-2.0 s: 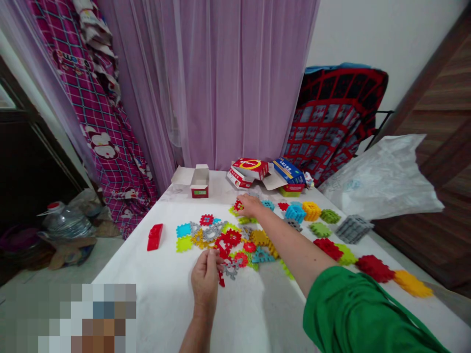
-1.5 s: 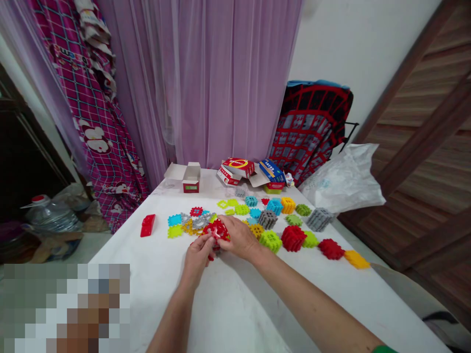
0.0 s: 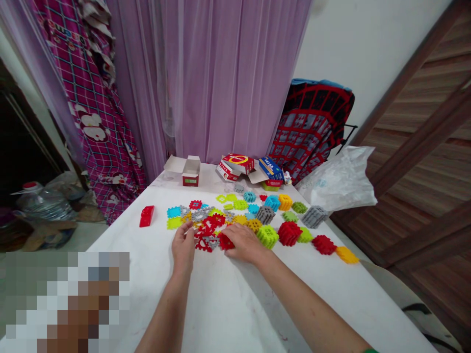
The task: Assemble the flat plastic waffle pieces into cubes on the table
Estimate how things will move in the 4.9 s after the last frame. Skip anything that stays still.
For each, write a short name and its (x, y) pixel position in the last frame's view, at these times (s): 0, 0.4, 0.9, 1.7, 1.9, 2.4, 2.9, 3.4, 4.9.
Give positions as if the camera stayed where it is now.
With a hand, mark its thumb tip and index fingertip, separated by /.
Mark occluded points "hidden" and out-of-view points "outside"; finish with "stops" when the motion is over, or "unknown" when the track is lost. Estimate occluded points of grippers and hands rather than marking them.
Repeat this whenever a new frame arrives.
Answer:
red waffle piece: (225, 241) (232, 240) (297, 220) (291, 222) (290, 223) hidden hidden hidden hidden
right hand: (226, 252)/(221, 237) (233, 251)/(226, 227) (300, 229)/(286, 206) (297, 233)/(279, 211) (297, 233)/(279, 211) (295, 222)/(279, 207) (299, 238)/(278, 215) (297, 238)/(279, 221) (225, 217)/(219, 217)

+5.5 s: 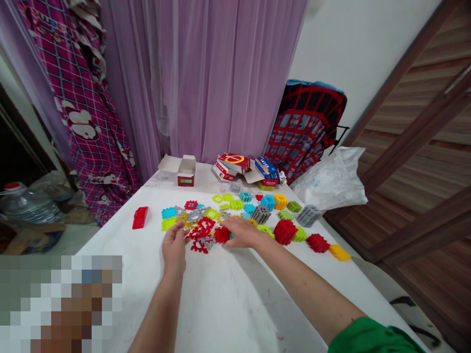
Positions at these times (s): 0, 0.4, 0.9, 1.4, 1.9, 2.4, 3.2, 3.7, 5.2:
red waffle piece: (222, 234) (222, 233) (255, 221) (244, 261) (242, 258) (288, 223) (288, 221) (287, 223) hidden
right hand: (224, 246)/(218, 227) (225, 243)/(216, 221) (262, 229)/(247, 208) (250, 266)/(240, 266) (244, 271)/(242, 255) (294, 235)/(280, 210) (298, 229)/(281, 209) (298, 230)/(280, 209) (205, 230)/(204, 211)

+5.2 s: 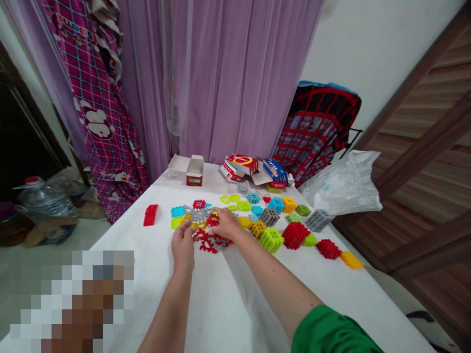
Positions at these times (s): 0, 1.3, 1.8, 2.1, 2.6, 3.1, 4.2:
red waffle piece: (213, 221) (226, 241) (294, 218) (304, 222) (298, 225) hidden hidden
left hand: (193, 227)/(190, 222) (223, 232)/(219, 241) (216, 226)/(217, 231) (217, 226)/(216, 231) (218, 227)/(214, 231) stops
right hand: (214, 230)/(212, 211) (226, 253)/(220, 233) (292, 231)/(284, 215) (307, 233)/(295, 218) (306, 236)/(291, 219) (319, 240)/(307, 240) (287, 233)/(286, 225)

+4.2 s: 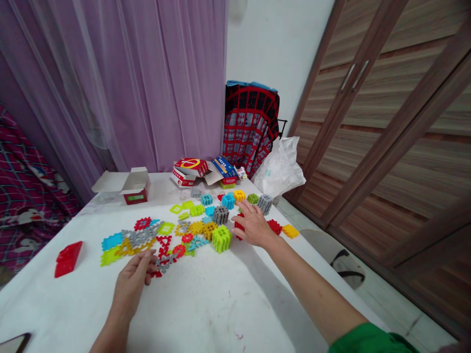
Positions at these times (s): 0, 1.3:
right hand: (233, 229)/(232, 221) (255, 217)/(253, 209)

